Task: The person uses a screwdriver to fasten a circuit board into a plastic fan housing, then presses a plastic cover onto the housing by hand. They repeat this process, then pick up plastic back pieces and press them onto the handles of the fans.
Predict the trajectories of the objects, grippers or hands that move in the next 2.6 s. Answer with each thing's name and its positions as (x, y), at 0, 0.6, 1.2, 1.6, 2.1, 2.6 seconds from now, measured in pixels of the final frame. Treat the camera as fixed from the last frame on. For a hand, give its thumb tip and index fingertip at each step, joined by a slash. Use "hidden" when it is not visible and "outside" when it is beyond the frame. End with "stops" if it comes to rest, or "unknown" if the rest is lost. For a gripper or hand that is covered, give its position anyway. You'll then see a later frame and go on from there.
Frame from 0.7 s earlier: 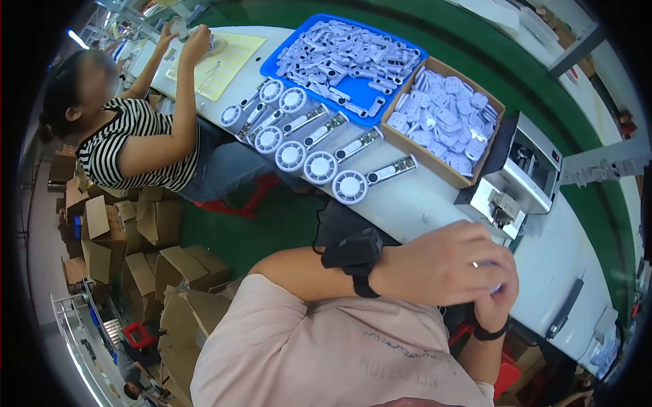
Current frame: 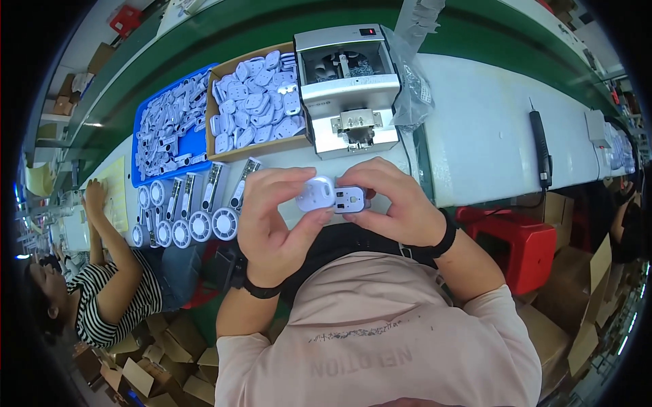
lavender plastic cover: (317, 193) (342, 199) (344, 194) (360, 185) (347, 184) (395, 175)
lavender plastic base with dark slots: (349, 199) (352, 203) (355, 196) (368, 188) (360, 189) (404, 183)
left hand: (333, 213)/(305, 188) (351, 221)/(351, 198) (354, 212)/(351, 184) (359, 209)/(370, 186) (348, 196)/(352, 180) (397, 198)/(402, 180)
right hand: (354, 217)/(342, 184) (357, 216)/(342, 183) (354, 214)/(343, 179) (357, 211)/(351, 174) (522, 197)/(516, 192) (559, 182)/(564, 175)

